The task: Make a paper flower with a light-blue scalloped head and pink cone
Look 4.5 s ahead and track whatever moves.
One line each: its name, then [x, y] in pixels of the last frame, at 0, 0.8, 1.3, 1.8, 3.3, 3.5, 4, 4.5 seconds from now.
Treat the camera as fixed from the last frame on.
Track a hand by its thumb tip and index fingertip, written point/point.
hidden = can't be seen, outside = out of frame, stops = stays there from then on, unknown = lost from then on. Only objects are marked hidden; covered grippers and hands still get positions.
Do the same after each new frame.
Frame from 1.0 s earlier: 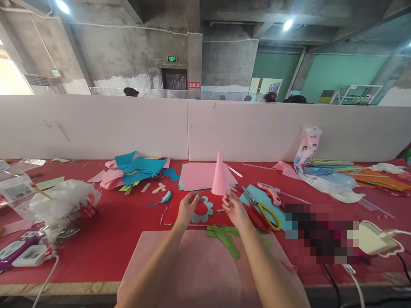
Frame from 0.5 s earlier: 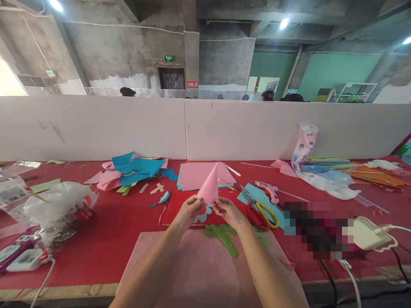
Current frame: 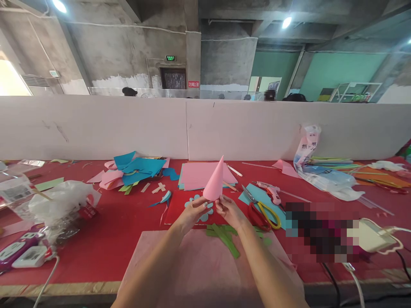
pink paper cone: [215, 182] [206, 183] [206, 183] [207, 184] [196, 180] [197, 181] [187, 165] [179, 162]
red and yellow scissors: [260, 210] [260, 210] [257, 206] hidden [228, 199] [223, 200] [217, 200] hidden
left hand: [207, 205]/[212, 197] [199, 195]/[201, 202] [199, 194]/[199, 201] [197, 194]/[198, 200] [188, 191]/[189, 193] [189, 188]/[190, 188] [184, 180]/[184, 176] [178, 177]/[181, 171]
right hand: [220, 198]/[218, 201] [224, 193]/[222, 198] [259, 212]/[262, 204] unknown

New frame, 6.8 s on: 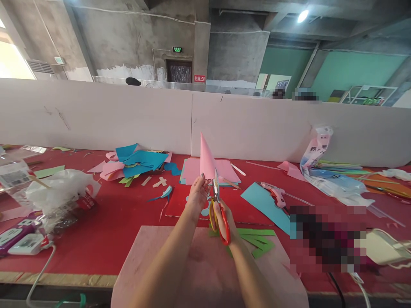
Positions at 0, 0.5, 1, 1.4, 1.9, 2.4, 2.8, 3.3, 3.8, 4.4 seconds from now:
pink paper cone: [207, 161] [206, 160] [204, 160] [197, 159] [197, 158] [201, 160] [197, 160] [199, 161] [198, 161] [203, 160]
left hand: [203, 176]/[203, 177] [202, 175]/[202, 175] [198, 175]/[200, 171] [193, 176]/[195, 172] [194, 174]/[196, 172] [196, 176]/[197, 171] [193, 176]/[194, 171] [194, 177]/[196, 172] [194, 177]/[195, 172] [198, 175]/[203, 175]

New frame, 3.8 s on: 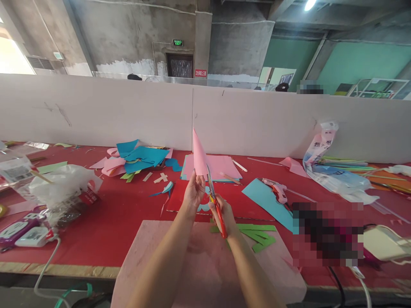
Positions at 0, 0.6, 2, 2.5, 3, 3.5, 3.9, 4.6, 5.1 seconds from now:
pink paper cone: [199, 157] [203, 156] [199, 157] [200, 156] [199, 157] [198, 156] [197, 157] [189, 157] [189, 157]
left hand: [195, 173]/[196, 168] [199, 170]/[204, 171] [197, 170]/[199, 170] [198, 171]/[200, 170] [197, 170]/[199, 170] [193, 169]/[200, 171] [193, 170]/[197, 170] [191, 171]/[195, 166] [191, 171]/[194, 167]

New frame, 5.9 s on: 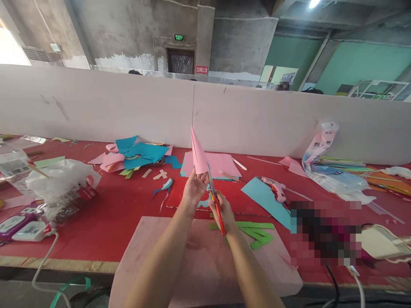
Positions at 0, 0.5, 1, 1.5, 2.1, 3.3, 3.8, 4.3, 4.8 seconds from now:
pink paper cone: [199, 155] [199, 154] [200, 155] [202, 153] [196, 152] [201, 153] [202, 155] [198, 152] [191, 152]

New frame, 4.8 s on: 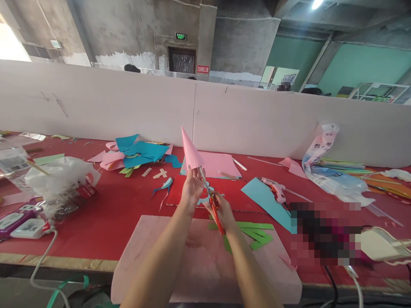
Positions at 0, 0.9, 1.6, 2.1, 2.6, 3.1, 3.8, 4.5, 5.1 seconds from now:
pink paper cone: [191, 151] [194, 153] [195, 151] [198, 151] [198, 151] [198, 152] [200, 152] [206, 152] [191, 151]
left hand: [191, 168]/[193, 165] [195, 168]/[197, 166] [196, 167]/[197, 165] [196, 167]/[198, 165] [196, 167]/[198, 165] [196, 168]/[199, 166] [196, 167]/[202, 164] [202, 167]/[209, 164] [192, 165]/[195, 163]

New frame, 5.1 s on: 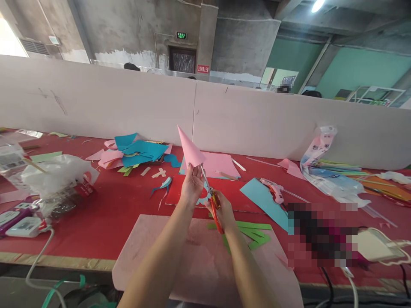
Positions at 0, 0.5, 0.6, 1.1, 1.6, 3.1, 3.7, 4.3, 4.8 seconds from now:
pink paper cone: [190, 151] [201, 151] [201, 151] [202, 151] [202, 152] [203, 152] [191, 150] [200, 151] [200, 153]
left hand: [191, 165]/[194, 163] [199, 166]/[201, 167] [199, 166]/[201, 166] [200, 166]/[202, 167] [200, 167]/[202, 167] [204, 168]/[207, 168] [192, 164]/[195, 163] [197, 167]/[199, 163] [197, 167]/[199, 164]

